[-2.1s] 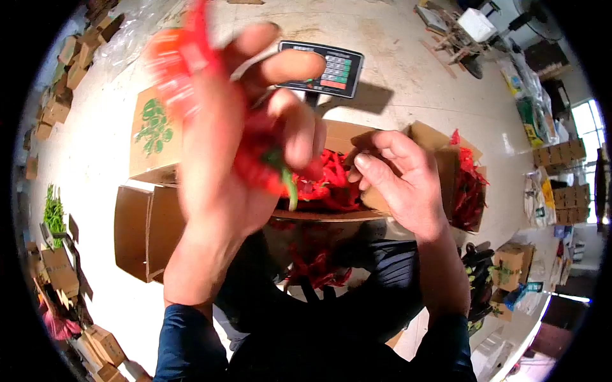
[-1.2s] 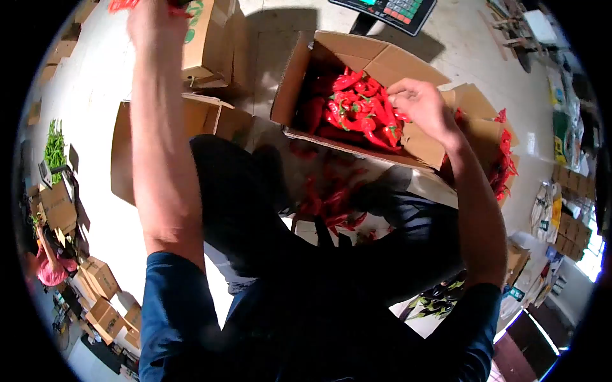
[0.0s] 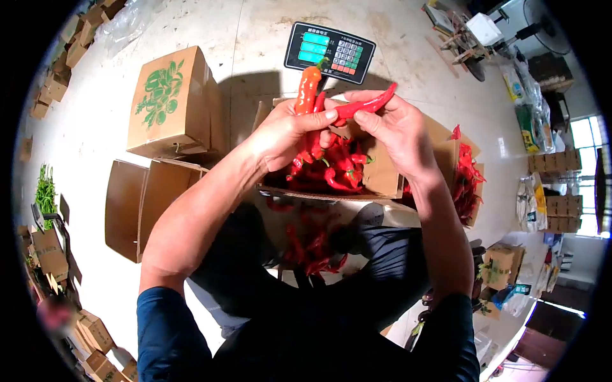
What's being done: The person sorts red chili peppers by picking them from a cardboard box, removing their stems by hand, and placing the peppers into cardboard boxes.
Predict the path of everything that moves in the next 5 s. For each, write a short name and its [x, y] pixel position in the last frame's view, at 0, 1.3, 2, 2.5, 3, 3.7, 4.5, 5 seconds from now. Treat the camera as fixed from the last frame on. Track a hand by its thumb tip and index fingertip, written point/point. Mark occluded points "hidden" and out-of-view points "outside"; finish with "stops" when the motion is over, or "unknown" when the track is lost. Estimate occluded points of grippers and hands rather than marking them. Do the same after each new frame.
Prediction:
long orange-red chili pepper: [306, 97] [316, 84] [303, 79] [336, 90] [333, 84] [331, 80] [328, 75] [359, 106]
red chili pepper with green stem: [318, 115] [327, 95] [316, 106] [354, 117] [382, 112] [371, 118] [371, 113] hidden
slender red chili pepper: [365, 106] [368, 103] [383, 163] hidden hidden hidden hidden hidden
left hand: [337, 113]/[339, 112] [350, 112]/[344, 98] [322, 107]/[342, 81] [370, 105]/[380, 82] [365, 93]/[374, 75] [370, 101]/[359, 97] [352, 86]/[354, 85] [369, 117]/[373, 100]
right hand: [362, 107]/[355, 97] [384, 108]/[377, 93] [395, 160]/[388, 144] [347, 143]/[352, 131] [394, 126]/[371, 128] [388, 122]/[370, 128] [385, 127]/[374, 132] [394, 128]/[394, 123]

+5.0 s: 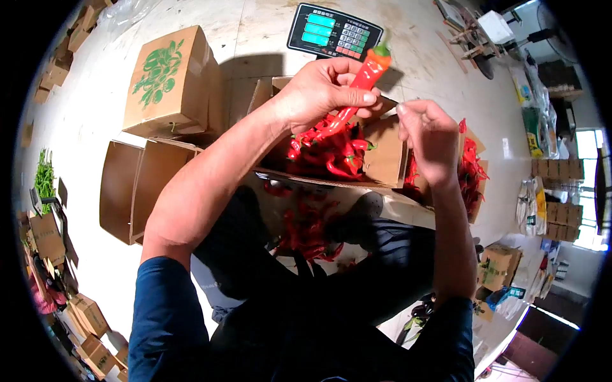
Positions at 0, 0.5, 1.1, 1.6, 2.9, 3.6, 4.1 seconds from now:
long orange-red chili pepper: [361, 86] [381, 95] [385, 97] [334, 221] hidden hidden hidden
left hand: [372, 97]/[377, 81] [359, 77]/[383, 89] [367, 99]/[385, 95] [324, 231]/[346, 212] [380, 150]/[382, 139] [373, 168]/[375, 155] [368, 170]/[370, 159]
right hand: [399, 111]/[398, 107] [416, 92]/[412, 79] [422, 87]/[412, 81] [476, 98]/[463, 97] [411, 135]/[414, 130] [409, 133]/[411, 132] [415, 136]/[420, 137]

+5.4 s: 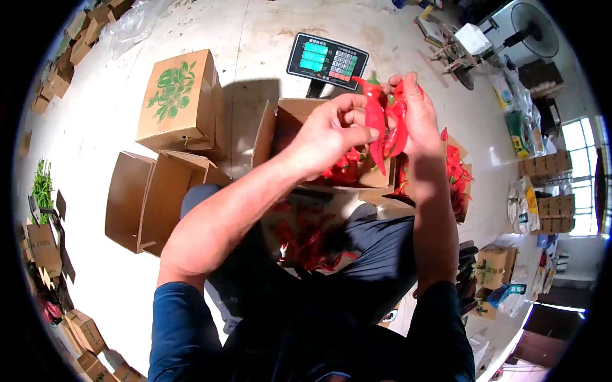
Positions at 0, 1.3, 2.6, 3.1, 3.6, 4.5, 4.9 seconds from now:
straight red chili pepper: [375, 121] [354, 114] hidden hidden hidden hidden hidden
long curved red chili pepper: hidden hidden [406, 123] [396, 123] [392, 114] [384, 114] [382, 107]
curled red chili pepper: hidden [394, 138] [432, 114] [421, 108] [438, 101] [419, 112] [420, 114]
small red chili pepper: [399, 129] hidden [420, 145] [407, 139] [413, 132] [413, 157] [418, 158]
left hand: [375, 131]/[379, 108] [341, 101]/[348, 94] [376, 163]/[373, 155] [392, 161]/[390, 156] [384, 156]/[366, 139] [356, 112]/[358, 99] [354, 110]/[355, 95]
right hand: [414, 73]/[392, 80] [369, 142]/[379, 139] [430, 102]/[413, 106] [411, 97]/[402, 97] [428, 89]/[421, 90] [400, 113]/[390, 112] [402, 117]/[391, 116]

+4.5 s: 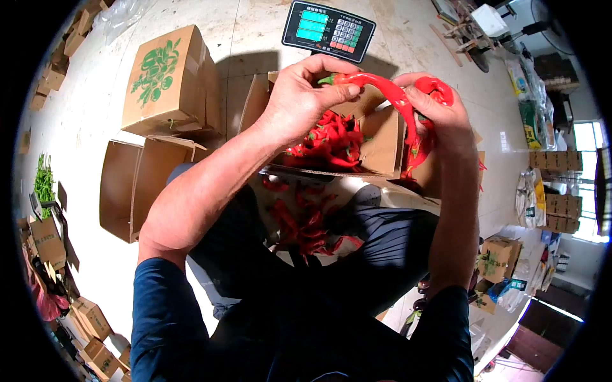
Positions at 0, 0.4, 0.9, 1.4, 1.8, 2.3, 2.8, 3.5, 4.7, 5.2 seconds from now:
long curved red chili pepper: [390, 92] [387, 82] [379, 151] hidden hidden hidden hidden hidden hidden hidden
curled red chili pepper: [435, 92] [437, 95] [457, 89] [390, 109] [370, 87] [368, 109] [374, 91] hidden hidden hidden
small red chili pepper: [425, 148] [430, 150] [440, 145] [406, 173] [413, 153] [408, 158] [411, 152] [407, 120] [375, 96] [374, 171]
left hand: [353, 88]/[356, 72] [350, 86]/[353, 67] [357, 137]/[360, 125] [379, 121]/[396, 93] [366, 90]/[364, 75] [362, 102]/[373, 108] [355, 82]/[364, 80] [390, 131]/[388, 128] [364, 103]/[368, 90] [358, 170]/[369, 160]
right hand: [410, 92]/[397, 89] [413, 97]/[399, 94] [436, 83]/[422, 82] [374, 127]/[367, 121] [390, 104]/[382, 89] [384, 99]/[372, 91] [403, 80]/[395, 94] [455, 68]/[402, 64] [389, 101]/[385, 88] [426, 126]/[419, 106]

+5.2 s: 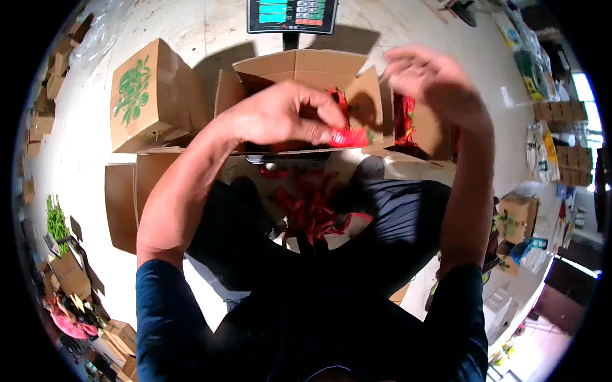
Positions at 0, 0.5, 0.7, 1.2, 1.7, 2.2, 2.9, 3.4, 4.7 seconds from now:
left hand: [329, 141]/[341, 128] [298, 231]/[284, 116] [349, 256]/[376, 210] [93, 245]/[64, 230] [78, 251]/[62, 244] [43, 199]/[28, 188] [288, 15]/outside [197, 44]/[196, 37] [299, 112]/[296, 99]
right hand: [396, 78]/[386, 60] [487, 124]/[485, 118] [446, 189]/[446, 187] [407, 163]/[408, 164] [410, 179]/[411, 180] [416, 214]/[415, 216] [409, 116]/[417, 91] [402, 101]/[409, 98] [406, 92]/[407, 99]

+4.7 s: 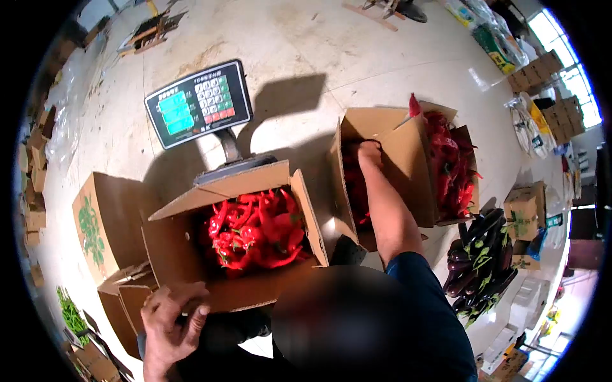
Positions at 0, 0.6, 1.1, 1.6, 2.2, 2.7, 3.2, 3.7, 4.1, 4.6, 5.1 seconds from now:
bunch of red chili peppers: hidden [375, 157] [429, 148] [503, 145] [97, 268] [128, 234] [240, 277] [288, 276] [280, 290] [311, 282] [339, 294]
long pointed red chili pepper: hidden hidden [413, 194] [359, 271] [157, 322] [138, 332] [159, 314] [173, 295] [191, 295] [176, 250] [214, 232]
left hand: [207, 306]/[199, 292] [213, 312]/[206, 292] [229, 318]/[226, 297] [342, 322]/[358, 257] [149, 332]/[151, 309] [147, 342]/[135, 327] [143, 309]/[146, 293] [175, 291]/[169, 279] [144, 251]/[177, 262] [153, 233]/[162, 234] [201, 219]/[210, 226]
right hand: [369, 143]/[374, 148] [373, 142]/[374, 140] [445, 138]/[436, 132] [559, 156]/[509, 119] [81, 307]/[56, 236] [142, 242]/[62, 179] [452, 337]/[144, 193] [455, 316]/[235, 238] [442, 352]/[238, 238] [474, 324]/[240, 213] [502, 329]/[306, 237]

